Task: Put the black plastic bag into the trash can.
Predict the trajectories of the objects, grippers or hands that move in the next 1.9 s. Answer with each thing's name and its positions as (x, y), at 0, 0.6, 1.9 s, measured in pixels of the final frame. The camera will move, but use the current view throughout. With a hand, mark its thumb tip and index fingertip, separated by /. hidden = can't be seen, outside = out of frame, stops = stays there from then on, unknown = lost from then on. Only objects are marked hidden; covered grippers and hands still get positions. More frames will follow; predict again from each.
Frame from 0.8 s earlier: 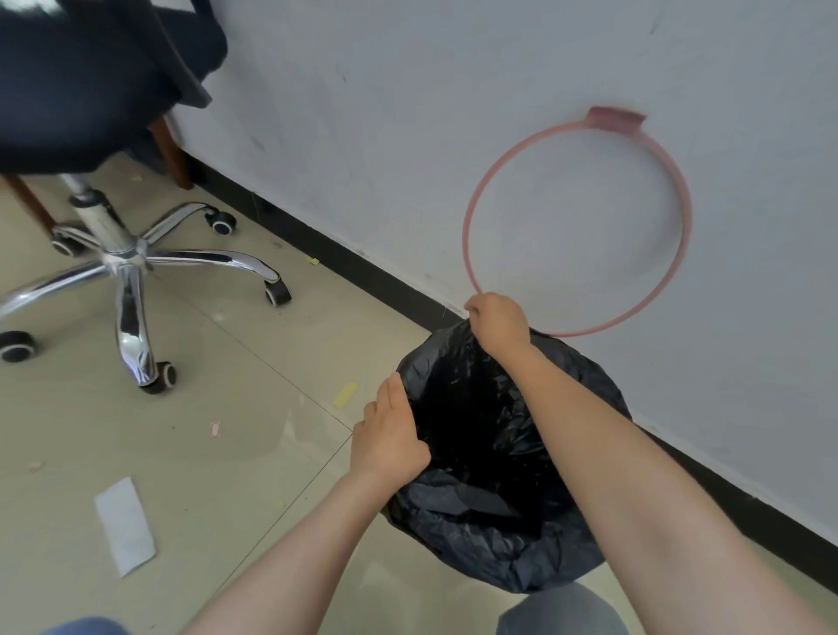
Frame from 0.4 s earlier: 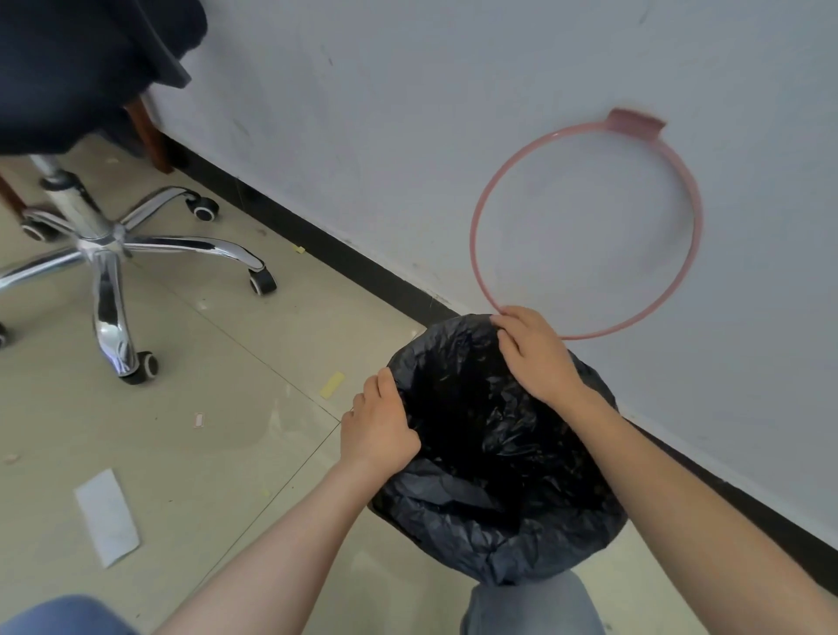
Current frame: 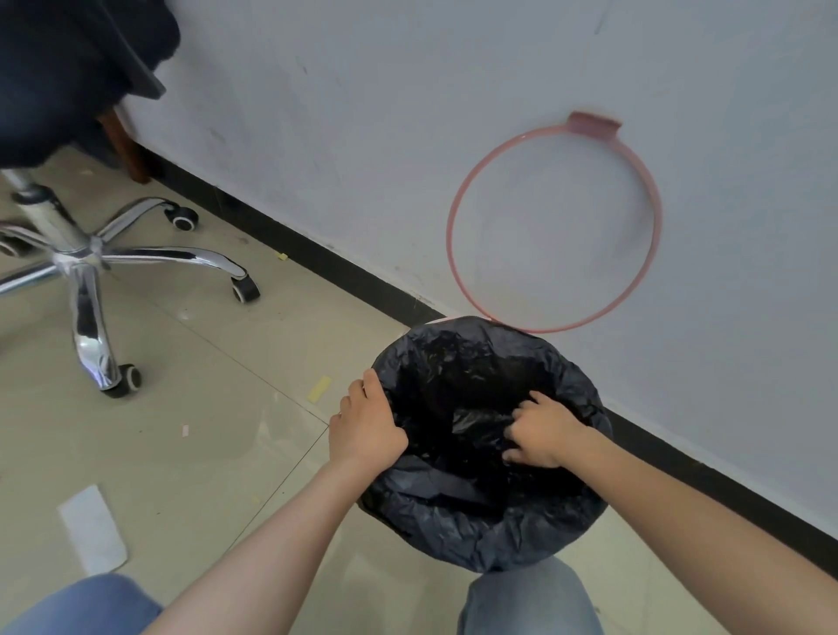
pink trash can ring: (555, 227) (555, 227) (494, 435)
left hand: (392, 429)/(375, 372) (391, 428)/(371, 372) (356, 365)/(393, 378)
right hand: (503, 454)/(513, 432) (421, 459)/(412, 476) (491, 600)/(491, 529)

